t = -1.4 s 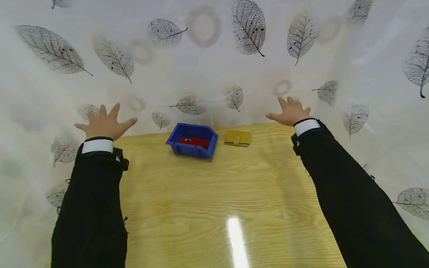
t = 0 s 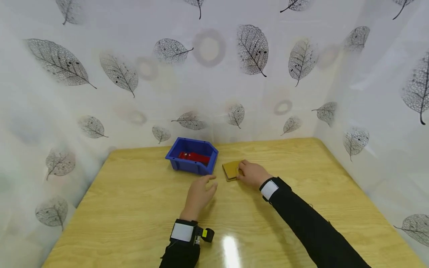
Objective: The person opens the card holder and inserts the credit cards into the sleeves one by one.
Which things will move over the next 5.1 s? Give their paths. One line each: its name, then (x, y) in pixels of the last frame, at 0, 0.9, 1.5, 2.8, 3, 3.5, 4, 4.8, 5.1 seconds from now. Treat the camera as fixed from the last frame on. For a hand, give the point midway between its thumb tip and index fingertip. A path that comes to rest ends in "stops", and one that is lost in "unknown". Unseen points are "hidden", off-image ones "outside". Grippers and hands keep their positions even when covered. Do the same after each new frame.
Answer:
yellow card holder with clear sleeves: (233, 170) (224, 187) (225, 187) (228, 187) (229, 186) (228, 191) (223, 192) (217, 194) (218, 193)
left hand: (216, 181) (225, 197) (230, 198) (228, 195) (228, 195) (225, 192) (206, 194) (193, 196) (197, 195)
right hand: (238, 175) (229, 194) (233, 195) (249, 188) stops

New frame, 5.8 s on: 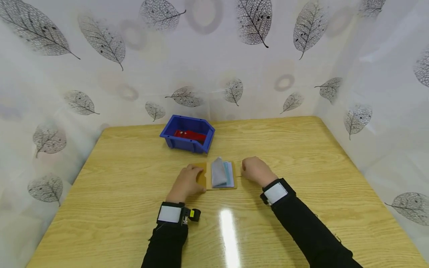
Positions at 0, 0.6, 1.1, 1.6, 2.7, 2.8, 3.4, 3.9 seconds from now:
right hand: (245, 171) (228, 175) (223, 175) (214, 172) (228, 173) (231, 172) (229, 172) (219, 168)

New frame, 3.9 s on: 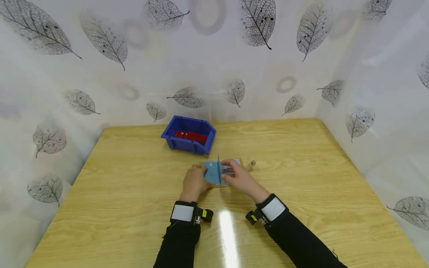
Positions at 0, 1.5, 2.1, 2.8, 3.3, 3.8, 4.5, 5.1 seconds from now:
red card with black stripe: hidden hidden hidden hidden hidden hidden (203, 135) (216, 161)
left hand: (210, 177) (209, 175) (209, 175) (207, 176) (205, 177) (206, 177) (207, 176) (210, 162)
right hand: (221, 169) (230, 169) (213, 173) (201, 146) (193, 137) (196, 135) (207, 134) (221, 160)

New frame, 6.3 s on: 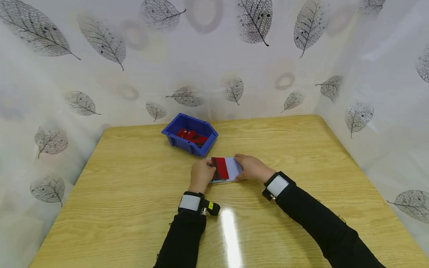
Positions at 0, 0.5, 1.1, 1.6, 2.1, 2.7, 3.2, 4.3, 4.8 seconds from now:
yellow card holder with clear sleeves: (229, 171) (229, 170) (225, 169) (222, 168) (220, 170) (220, 172) (219, 169) (219, 172) (214, 174)
red card with black stripe: (220, 168) (221, 169) (232, 168) (232, 167) (231, 168) (224, 166) (210, 165) (212, 171) (212, 171)
left hand: (214, 166) (216, 168) (226, 167) (227, 170) (209, 167) (209, 169) (203, 164) (205, 168) (205, 168)
right hand: (234, 168) (234, 168) (235, 167) (234, 169) (231, 167) (224, 159) (205, 165) (198, 144) (199, 141)

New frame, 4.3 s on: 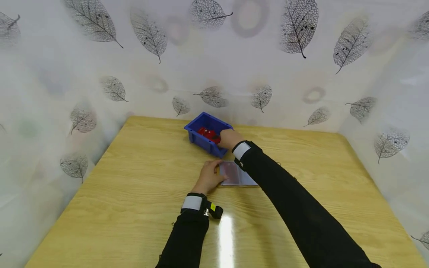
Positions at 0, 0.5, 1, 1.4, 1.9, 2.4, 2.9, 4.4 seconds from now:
red card with black stripe: hidden hidden (214, 134) (229, 134) (247, 164) (248, 171) (247, 169) (234, 171)
right hand: (220, 144) (220, 142) (221, 140) (234, 135) (253, 164) (254, 172) (253, 171) (238, 171)

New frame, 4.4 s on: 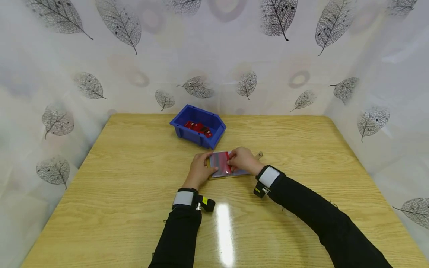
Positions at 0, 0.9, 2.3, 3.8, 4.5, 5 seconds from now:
yellow card holder with clear sleeves: (227, 167) (227, 168) (226, 166) (227, 166) (232, 165) (237, 167)
red VIP card: hidden hidden hidden (198, 128) (223, 127) (235, 142)
right hand: (227, 162) (227, 161) (198, 133) (202, 125) (227, 129) (240, 146)

